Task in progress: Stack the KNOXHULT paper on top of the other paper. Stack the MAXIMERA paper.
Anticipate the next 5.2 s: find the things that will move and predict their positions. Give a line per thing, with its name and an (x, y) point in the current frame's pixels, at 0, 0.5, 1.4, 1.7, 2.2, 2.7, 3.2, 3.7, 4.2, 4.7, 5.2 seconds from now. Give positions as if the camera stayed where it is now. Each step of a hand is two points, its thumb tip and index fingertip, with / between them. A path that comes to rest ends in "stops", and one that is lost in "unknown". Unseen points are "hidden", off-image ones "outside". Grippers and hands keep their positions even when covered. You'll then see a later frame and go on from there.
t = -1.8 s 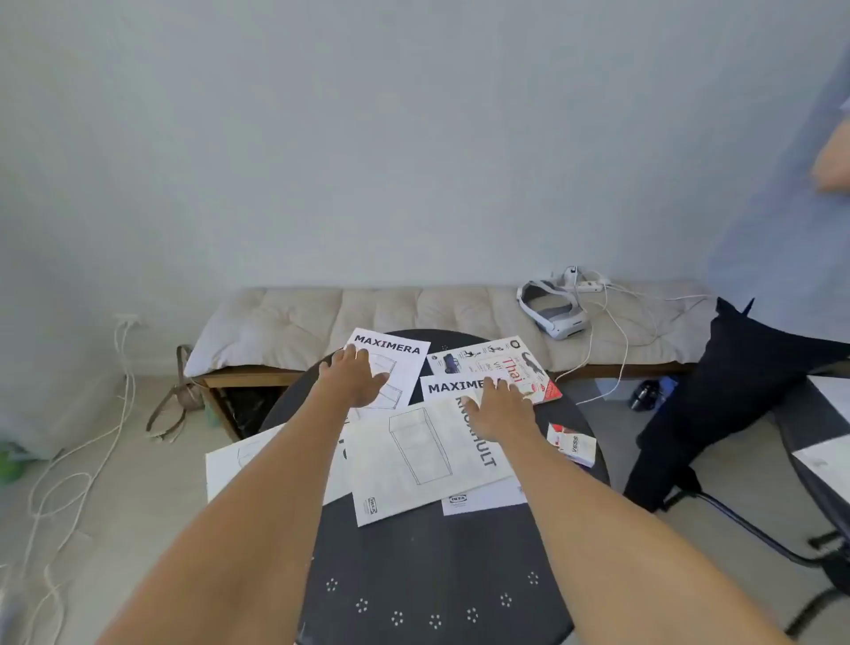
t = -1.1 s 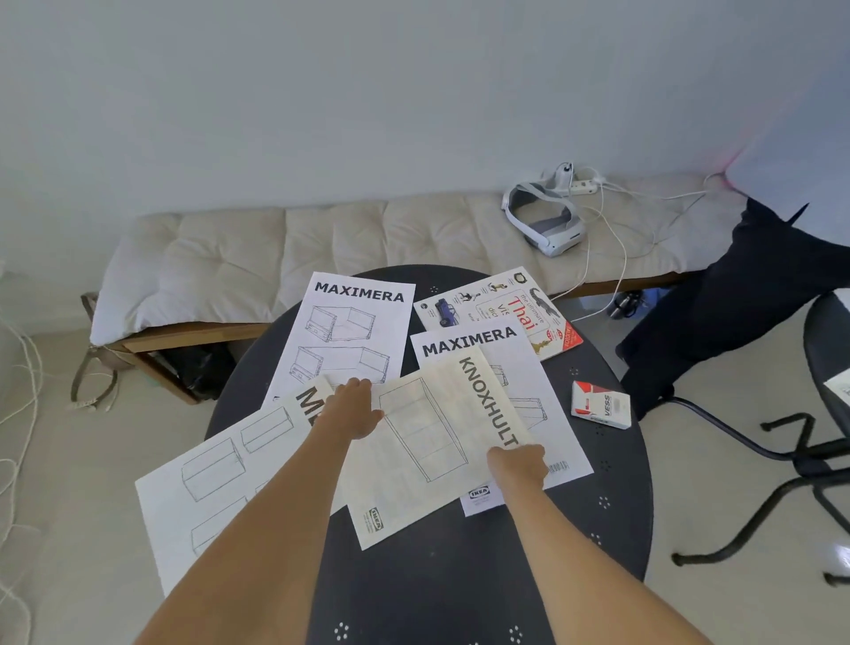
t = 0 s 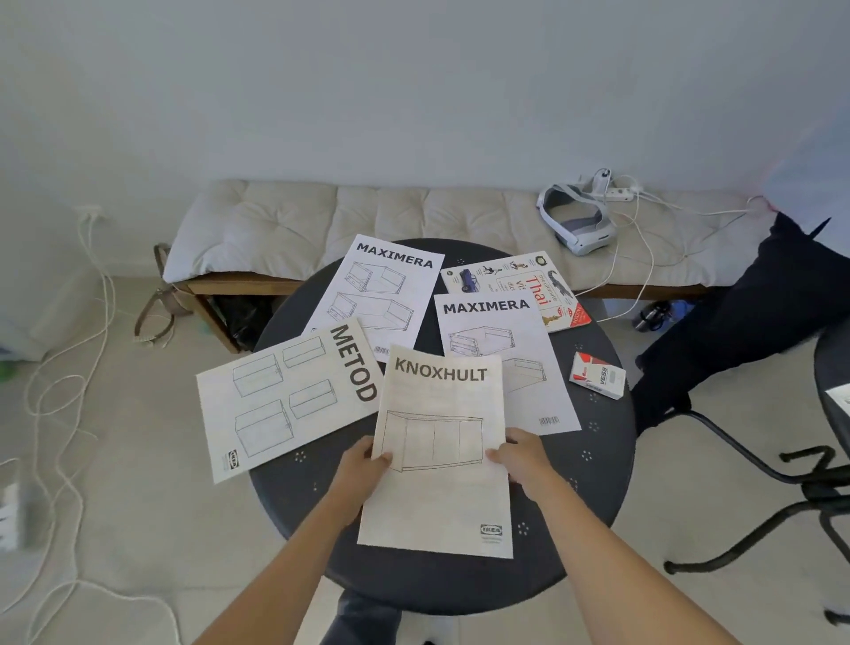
KNOXHULT paper manual: (438, 450) (429, 493) (427, 489) (427, 489) (427, 489) (427, 489) (427, 489) (427, 489) hidden hidden hidden
MAXIMERA paper manual: (505, 356) (505, 356) (504, 359) (502, 356) (503, 344) (516, 290) (479, 375) (437, 484) (432, 503) (432, 492) (432, 492)
left hand: (388, 457)/(394, 449) (378, 508)/(372, 500) (443, 357)/(435, 360) (455, 363)/(448, 362) (450, 358)/(449, 349) (459, 303)/(455, 295) (414, 373)/(412, 366) (373, 473)/(374, 462) (373, 497)/(371, 484) (291, 414)/(286, 406) (248, 365)/(245, 350)
right hand: (490, 456)/(486, 443) (484, 496)/(485, 488) (539, 373)/(554, 361) (534, 366)/(548, 351) (544, 348)/(547, 347) (563, 281)/(565, 278) (529, 364)/(529, 359) (499, 473)/(504, 473) (492, 493)/(500, 494) (420, 438)/(420, 447) (330, 437)/(327, 440)

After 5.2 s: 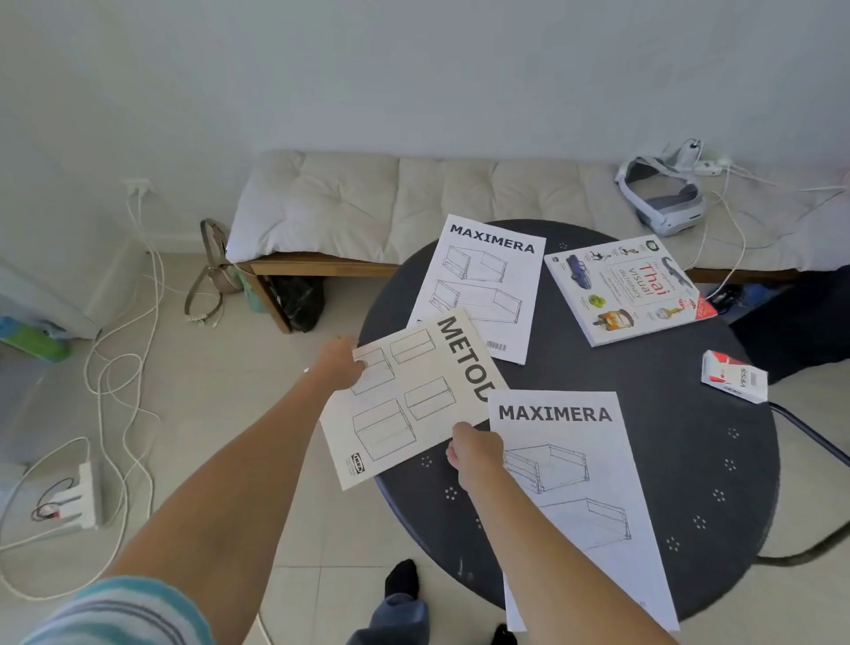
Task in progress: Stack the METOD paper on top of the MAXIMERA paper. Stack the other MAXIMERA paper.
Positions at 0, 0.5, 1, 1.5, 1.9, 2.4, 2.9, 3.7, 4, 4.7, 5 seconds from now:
METOD paper manual: (409, 394) (398, 403) (408, 400) (529, 440) (554, 484) (545, 488) (552, 529) stops
MAXIMERA paper manual: (479, 286) (479, 286) (479, 286) (479, 286) (479, 286) (479, 286) (479, 286) (479, 287) (474, 295) (541, 389) (559, 455)
left hand: (364, 359)/(354, 341) (347, 370)/(349, 370) (361, 375)/(368, 377) (480, 452)/(483, 446) (517, 509)/(520, 505) (507, 494)/(496, 501) (465, 359)/(441, 360) (428, 289)/(431, 292) (427, 291)/(428, 292) (486, 414)/(487, 402) (507, 491)/(505, 480)
right hand: (458, 438)/(455, 441) (437, 430)/(443, 431) (468, 395)/(466, 387) (593, 434)/(597, 435) (624, 474)/(623, 477) (641, 483)/(654, 497) (583, 368)/(586, 378) (524, 308)/(523, 313) (523, 319)/(525, 314) (613, 409)/(613, 399) (639, 488)/(643, 478)

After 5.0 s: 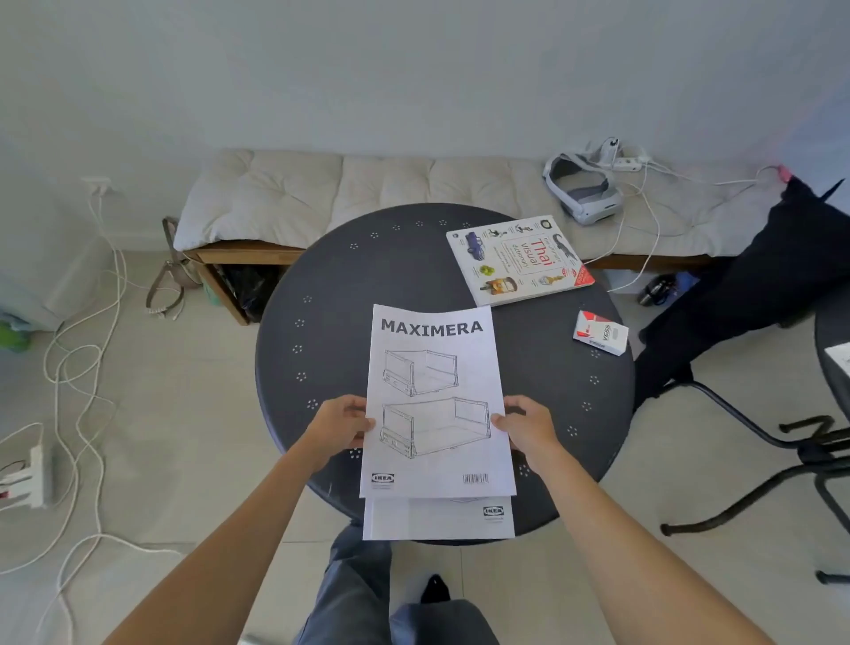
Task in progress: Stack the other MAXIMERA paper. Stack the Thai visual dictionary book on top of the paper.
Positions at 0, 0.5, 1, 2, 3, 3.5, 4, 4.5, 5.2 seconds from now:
MAXIMERA paper manual: (436, 399) (439, 435) (437, 440) (437, 440) (437, 440) (437, 440) (437, 440) (437, 440) (436, 539)
Thai visual dictionary book: (518, 259) (518, 259) (518, 259) (517, 260) (486, 282) (459, 321) (439, 403) (436, 440) (436, 439)
left hand: (373, 422)/(374, 414) (371, 459)/(370, 453) (365, 414)/(360, 415) (459, 234)/(451, 229) (420, 278)/(428, 281) (414, 318)/(411, 322) (389, 415)/(381, 408) (389, 451)/(368, 450) (395, 440)/(380, 445)
right hand: (493, 420)/(493, 410) (508, 457)/(499, 450) (509, 422)/(510, 435) (516, 285)/(520, 299) (514, 306)/(517, 303) (505, 339)/(503, 336) (490, 432)/(495, 429) (483, 473)/(501, 462) (480, 443)/(487, 445)

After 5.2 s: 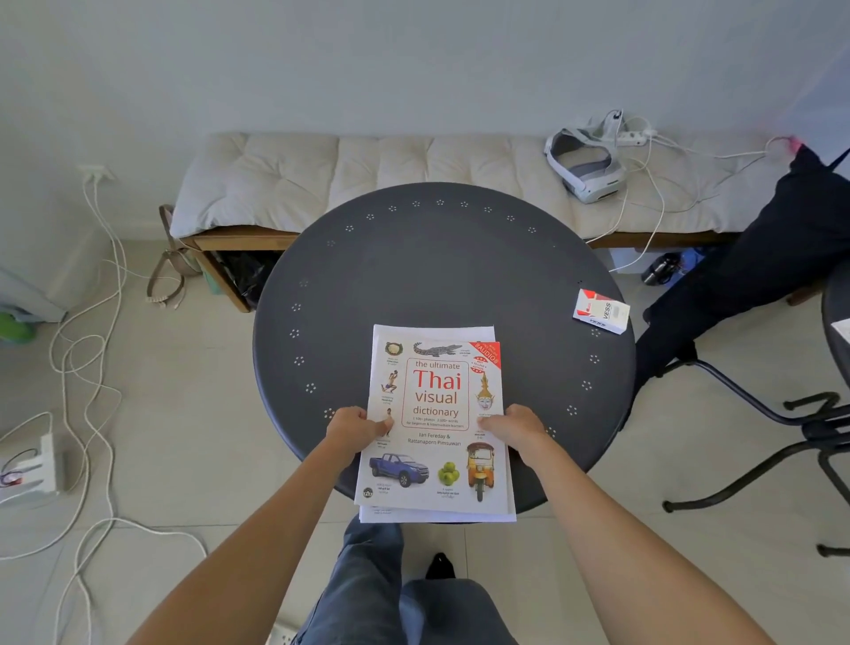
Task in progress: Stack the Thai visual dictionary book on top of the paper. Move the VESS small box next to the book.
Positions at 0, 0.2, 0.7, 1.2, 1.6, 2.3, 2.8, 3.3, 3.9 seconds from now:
MAXIMERA paper manual: (436, 516) (435, 510) (441, 262) (426, 246) (426, 254) (414, 204) (384, 207) (379, 195) (378, 194)
Thai visual dictionary book: (434, 419) (435, 412) (440, 357) (420, 312) (419, 313) (412, 284) (383, 263) (377, 250) (377, 249)
left hand: (393, 421)/(379, 426) (392, 415)/(378, 413) (394, 367)/(379, 358) (356, 331)/(351, 296) (355, 332)/(349, 298) (359, 304)/(353, 291) (344, 269)/(336, 272) (339, 254)/(332, 257) (345, 246)/(330, 244)
right hand: (478, 423)/(486, 424) (476, 416)/(489, 412) (480, 382)/(490, 359) (468, 335)/(476, 302) (466, 332)/(472, 305) (454, 314)/(460, 299) (420, 275)/(425, 276) (414, 265)/(422, 268) (437, 265)/(452, 254)

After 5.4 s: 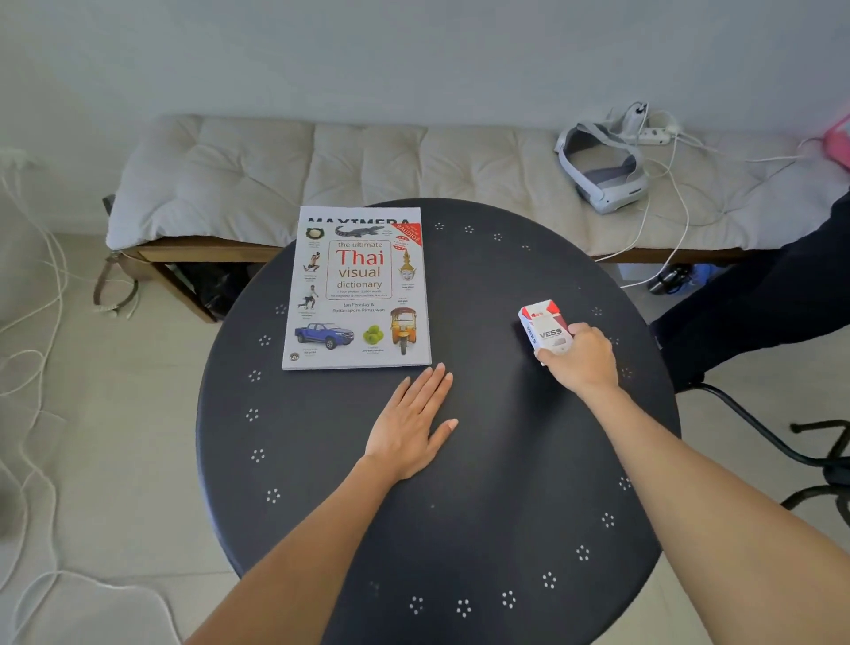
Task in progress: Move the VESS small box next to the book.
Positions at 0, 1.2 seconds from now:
small red and white VESS box: (546, 328) (444, 246)
left hand: (453, 415)/(448, 370) (389, 427)/(383, 385)
right hand: (540, 352)/(567, 336) (424, 258)/(462, 250)

